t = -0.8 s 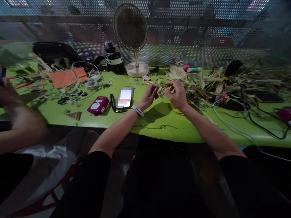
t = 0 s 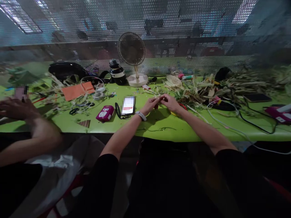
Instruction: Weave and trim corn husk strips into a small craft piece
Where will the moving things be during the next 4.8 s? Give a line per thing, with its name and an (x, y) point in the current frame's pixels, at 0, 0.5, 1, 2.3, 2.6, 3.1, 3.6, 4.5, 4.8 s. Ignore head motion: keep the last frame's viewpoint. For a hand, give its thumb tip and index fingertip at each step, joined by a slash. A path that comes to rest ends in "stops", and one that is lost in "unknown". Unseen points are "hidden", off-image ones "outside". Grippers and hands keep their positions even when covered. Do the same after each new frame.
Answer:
left hand: (163, 97)/(159, 104) (161, 95)/(159, 101) (167, 107)/(162, 108) (161, 99)/(158, 101) (162, 100)/(156, 101) (158, 94)/(157, 96) (160, 95)/(160, 93) (161, 96)/(161, 97) (161, 96)/(162, 97)
right hand: (159, 101)/(160, 100) (159, 97)/(162, 98) (159, 99)/(162, 100) (160, 98)/(164, 104) (159, 96)/(162, 103) (162, 95)/(162, 102) (157, 98)/(159, 101) (155, 103)/(159, 105) (157, 104)/(159, 106)

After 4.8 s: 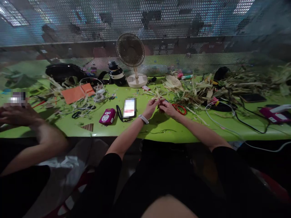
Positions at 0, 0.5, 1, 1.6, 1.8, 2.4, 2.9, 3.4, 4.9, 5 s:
small woven corn husk piece: (159, 99) (159, 101) (161, 100) (161, 104) (161, 104) (165, 114) (166, 113) (160, 101) (163, 103) (163, 101)
left hand: (161, 99)/(162, 99) (161, 99)/(161, 100) (162, 102)/(161, 106) (165, 107)/(164, 108) (165, 106)/(164, 108) (168, 114)/(167, 116) (170, 115)/(165, 118) (160, 98)/(163, 103) (165, 107)/(165, 104) (163, 105)/(162, 99)
right hand: (157, 107)/(159, 108) (157, 109)/(160, 111) (160, 100)/(161, 101) (160, 101)/(163, 104) (160, 101)/(164, 104) (160, 108)/(166, 110) (159, 103)/(168, 107) (167, 95)/(170, 106) (165, 96)/(168, 104) (166, 95)/(168, 102)

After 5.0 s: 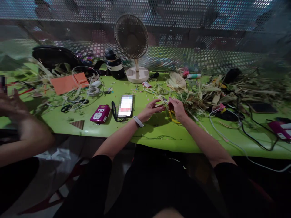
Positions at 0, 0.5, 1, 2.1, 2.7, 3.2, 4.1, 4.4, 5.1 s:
left hand: (164, 108)/(163, 101) (164, 105)/(162, 108) (167, 110)/(169, 111) (161, 104)/(161, 100) (163, 105)/(162, 104) (165, 110)/(164, 110) (163, 106)/(163, 102) (163, 107)/(162, 102) (163, 104)/(160, 107)
right hand: (168, 97)/(169, 104) (166, 100)/(167, 109) (162, 103)/(168, 110) (163, 104)/(164, 109) (165, 102)/(167, 109) (163, 102)/(167, 108) (164, 104)/(168, 109) (165, 107)/(170, 112) (162, 104)/(165, 109)

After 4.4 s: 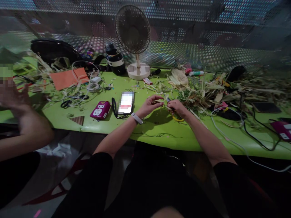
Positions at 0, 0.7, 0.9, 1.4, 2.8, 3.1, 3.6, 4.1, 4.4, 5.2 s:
small woven corn husk piece: (165, 101) (163, 102) (163, 102) (163, 102) (167, 108) (166, 106) (162, 104) (162, 98) (162, 100) (163, 101)
left hand: (164, 104)/(163, 100) (164, 101)/(161, 104) (166, 104)/(163, 105) (168, 107)/(165, 108) (169, 114)/(166, 115) (168, 108)/(165, 112) (167, 107)/(165, 110) (161, 98)/(161, 100) (163, 100)/(164, 103) (161, 98)/(163, 100)
right hand: (166, 105)/(170, 109) (163, 102)/(166, 107) (164, 100)/(168, 108) (164, 100)/(170, 110) (164, 101)/(168, 110) (168, 95)/(169, 106) (163, 101)/(169, 108) (166, 98)/(169, 106) (163, 102)/(166, 108) (164, 102)/(168, 108)

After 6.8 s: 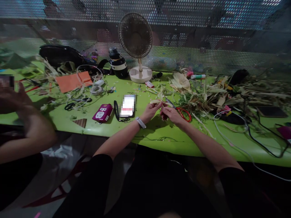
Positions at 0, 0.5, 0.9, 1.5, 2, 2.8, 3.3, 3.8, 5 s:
small woven corn husk piece: (162, 102) (160, 108) (164, 113) (162, 110) (161, 109) (162, 107) (163, 105) (160, 98) (162, 101)
left hand: (164, 103)/(164, 105) (160, 102)/(162, 107) (165, 116)/(164, 117) (163, 107)/(160, 112) (165, 105)/(162, 109) (165, 110)/(165, 111) (163, 106)/(161, 106) (154, 96)/(152, 94) (162, 102)/(161, 103)
right hand: (160, 107)/(161, 115) (168, 107)/(170, 115) (164, 106)/(166, 113) (163, 110)/(167, 112) (162, 111)/(165, 112) (165, 109)/(168, 113) (166, 106)/(168, 106) (166, 105)/(168, 106) (161, 110)/(163, 113)

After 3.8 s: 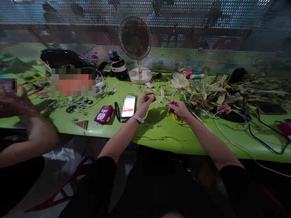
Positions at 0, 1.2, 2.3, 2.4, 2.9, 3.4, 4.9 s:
small woven corn husk piece: (160, 98) (162, 101) (161, 103) (160, 105) (162, 106) (162, 102) (164, 104)
left hand: (155, 96)/(153, 95) (163, 102)/(162, 103) (161, 99)/(160, 104) (163, 102)/(161, 104) (164, 104)/(163, 103) (162, 102)/(160, 102) (162, 107)/(164, 103)
right hand: (167, 105)/(168, 106) (162, 109)/(164, 113) (166, 110)/(163, 104) (165, 112)/(160, 108) (164, 112)/(159, 112) (167, 109)/(162, 109) (165, 107)/(165, 107)

